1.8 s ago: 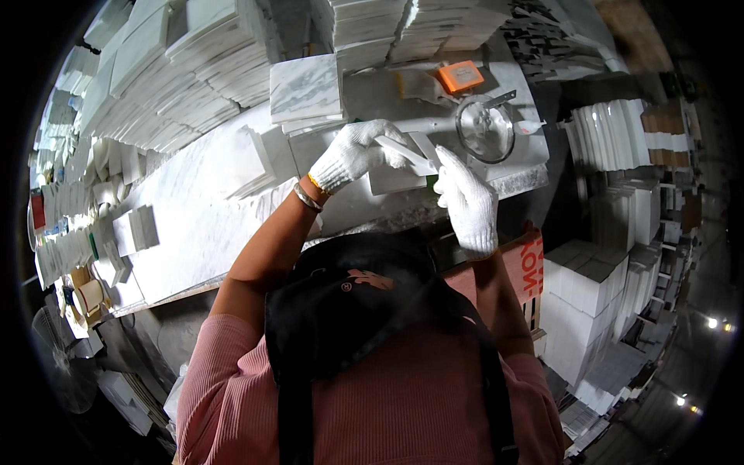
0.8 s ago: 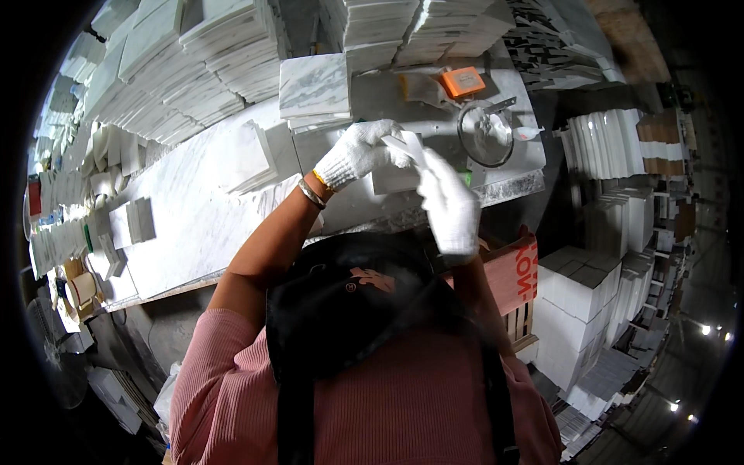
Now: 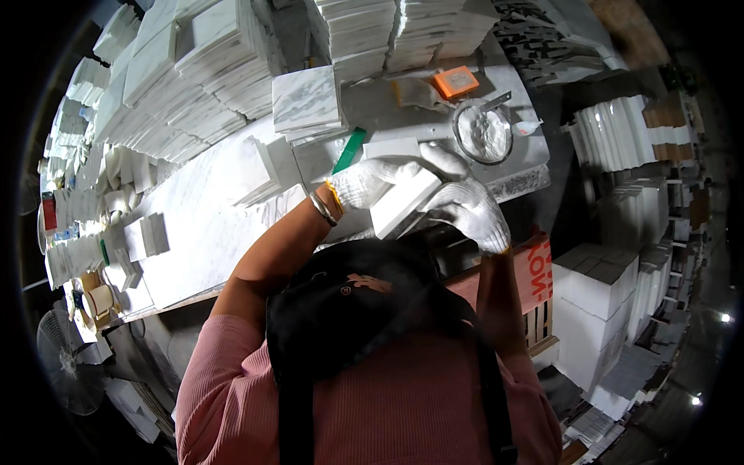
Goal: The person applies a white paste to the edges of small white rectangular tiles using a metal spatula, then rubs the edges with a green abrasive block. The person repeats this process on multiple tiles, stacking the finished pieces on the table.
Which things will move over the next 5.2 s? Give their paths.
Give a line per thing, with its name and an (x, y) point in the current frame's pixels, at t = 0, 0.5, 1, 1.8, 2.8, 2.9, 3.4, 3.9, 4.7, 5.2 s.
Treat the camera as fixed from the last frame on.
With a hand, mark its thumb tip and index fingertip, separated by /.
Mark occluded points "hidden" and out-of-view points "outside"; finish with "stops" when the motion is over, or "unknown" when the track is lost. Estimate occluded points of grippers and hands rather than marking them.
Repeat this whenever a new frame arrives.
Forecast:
white square marble tile: (403, 202) (407, 166) (378, 152) (388, 139) (401, 172) (402, 174) (403, 174) (407, 172) (401, 170) (396, 168)
flat metal spatula: (409, 223) (403, 188) (390, 166) hidden (471, 216) (468, 191) (390, 169) (374, 166) (410, 180) (409, 178)
left hand: (416, 168)/(429, 168) (382, 194)/(382, 143) (363, 154)/(359, 146) (414, 145)/(416, 136) (400, 179)/(400, 155) (400, 178)/(399, 159) (391, 173)/(390, 162) (396, 174)/(399, 153) (390, 176)/(391, 160) (389, 176)/(390, 157)
right hand: (430, 211)/(424, 201) (420, 184)/(422, 175) (413, 185)/(415, 174) (443, 240)/(461, 220) (481, 236)/(484, 219) (484, 213)/(483, 194) (416, 164)/(402, 153) (399, 159)/(383, 149) (436, 177)/(422, 166) (437, 178)/(422, 165)

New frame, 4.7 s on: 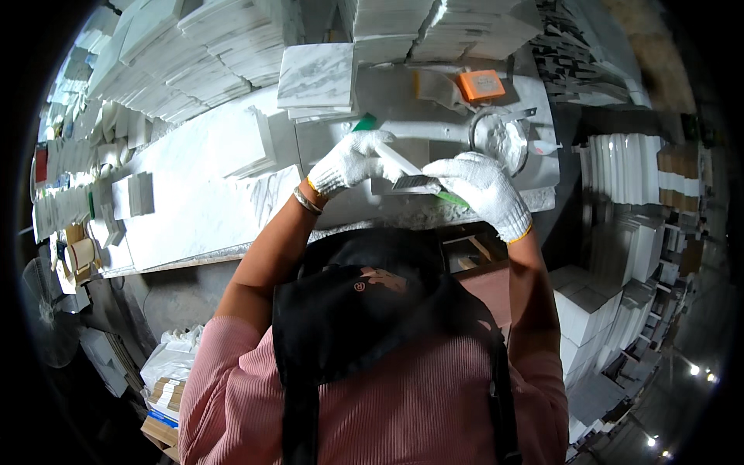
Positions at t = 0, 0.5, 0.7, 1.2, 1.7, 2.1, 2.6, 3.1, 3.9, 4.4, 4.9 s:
white square marble tile: (406, 167) (401, 164) (405, 167) (408, 171) (407, 171) (409, 171) (410, 164) (397, 181) (408, 194) (429, 185) (371, 186)
flat metal spatula: (414, 181) (413, 180) (419, 171) (434, 170) (437, 168) (454, 170) (477, 170) (495, 170) (485, 169) stops
left hand: (393, 172)/(398, 155) (392, 171)/(397, 151) (397, 175)/(398, 156) (394, 172)/(397, 159) (396, 176)/(397, 152) (393, 174)/(398, 150) (393, 163)/(396, 143) (406, 169)/(405, 160) (391, 159)/(391, 146) (353, 201)/(341, 143) (360, 174)/(368, 163)
right hand: (442, 183)/(430, 169) (443, 185)/(430, 169) (449, 189)/(439, 170) (449, 200)/(447, 173) (442, 198)/(450, 170) (460, 199)/(466, 172) (403, 207)/(404, 176) (505, 196)/(508, 181) (428, 199)/(422, 187) (447, 200)/(443, 184) (431, 201)/(448, 164)

